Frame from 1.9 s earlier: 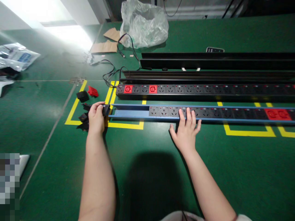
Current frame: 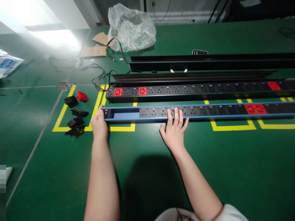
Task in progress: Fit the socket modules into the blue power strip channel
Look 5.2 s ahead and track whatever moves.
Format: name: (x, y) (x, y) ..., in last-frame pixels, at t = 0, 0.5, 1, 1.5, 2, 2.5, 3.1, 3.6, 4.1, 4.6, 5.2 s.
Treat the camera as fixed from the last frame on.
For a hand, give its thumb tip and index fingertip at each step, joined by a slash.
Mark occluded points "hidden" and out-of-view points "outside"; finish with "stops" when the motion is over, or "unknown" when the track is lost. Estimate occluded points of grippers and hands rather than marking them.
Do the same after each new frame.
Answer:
black socket module: (106, 114) (106, 114) (109, 114) (111, 114) (113, 114) (116, 114) (121, 113) (122, 113) (124, 114) (127, 113) (131, 114)
left hand: (102, 109)/(103, 106) (106, 120)/(107, 114) (112, 117)/(113, 112) (114, 117)/(115, 112) (116, 117)/(117, 112) (117, 117)/(120, 113) (123, 117)/(125, 113) (123, 117)/(125, 113) (124, 117)/(127, 115) (127, 117)/(129, 114) (132, 118)/(133, 114)

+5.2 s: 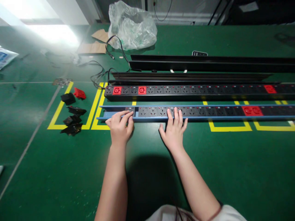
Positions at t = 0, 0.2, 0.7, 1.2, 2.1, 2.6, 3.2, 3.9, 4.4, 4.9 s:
black socket module: (71, 130) (71, 130) (71, 130) (71, 130) (86, 127) (92, 126) (96, 126) (93, 113) stops

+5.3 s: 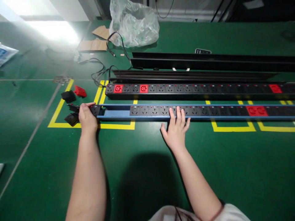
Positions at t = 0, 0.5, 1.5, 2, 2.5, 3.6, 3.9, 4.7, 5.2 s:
black socket module: (96, 110) (100, 111) (105, 110) (106, 111) (108, 111) (111, 111) (112, 111) (116, 111) (118, 110)
left hand: (81, 105)/(95, 104) (99, 108)/(95, 103) (101, 118)/(101, 112) (108, 115)/(109, 109) (108, 115)/(111, 109) (112, 115)/(114, 109) (113, 115)/(116, 110) (116, 115)/(119, 112) (119, 116)/(122, 112)

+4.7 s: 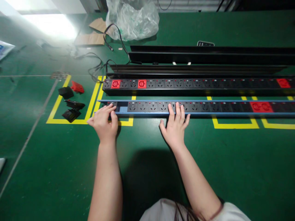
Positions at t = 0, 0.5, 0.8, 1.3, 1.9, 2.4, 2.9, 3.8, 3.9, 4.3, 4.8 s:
black socket module: (112, 107) (115, 107) (116, 107) (118, 107) (120, 106) (121, 107) stops
black socket module: (71, 115) (71, 115) (71, 115) (71, 115) (71, 115) (71, 115) (71, 115) (71, 115) (71, 115) (71, 115) (77, 112)
left hand: (113, 112)/(116, 108) (116, 112)/(119, 108) (117, 112)/(120, 108) (118, 112)/(121, 108) (119, 112)/(123, 108) (121, 112)/(125, 108) (122, 112)/(124, 106) (121, 110)/(120, 103) (118, 111)/(116, 103) (87, 116)/(57, 114) (71, 112)/(75, 113)

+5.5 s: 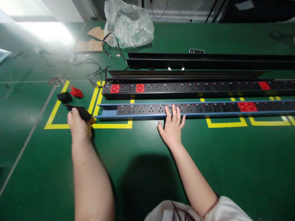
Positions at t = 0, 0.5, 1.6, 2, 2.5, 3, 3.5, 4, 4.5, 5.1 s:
black socket module: (85, 114) (91, 113) (93, 111) (95, 111) (96, 111) (98, 110) (101, 110) (105, 110) (106, 110) (109, 111)
left hand: (75, 111)/(80, 110) (86, 109)/(86, 107) (89, 105)/(89, 103) (88, 106)/(92, 104) (91, 106)/(94, 103) (95, 106)/(97, 104) unknown

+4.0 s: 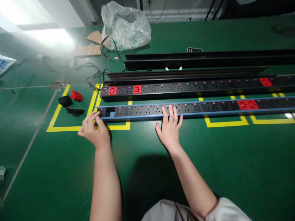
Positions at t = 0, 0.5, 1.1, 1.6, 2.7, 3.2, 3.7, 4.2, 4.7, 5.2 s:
black socket module: (102, 112) (103, 112) (106, 112) (107, 113) (110, 112) (109, 112) (110, 112) (114, 111) (118, 112) (118, 112)
left hand: (98, 116)/(99, 112) (103, 114)/(106, 114) (106, 114)/(108, 114) (108, 115)/(110, 114) (110, 115)/(110, 112) (110, 114)/(107, 109) (109, 113)/(102, 108) (110, 113)/(106, 111) (114, 112)/(110, 111) (82, 111)/(67, 113)

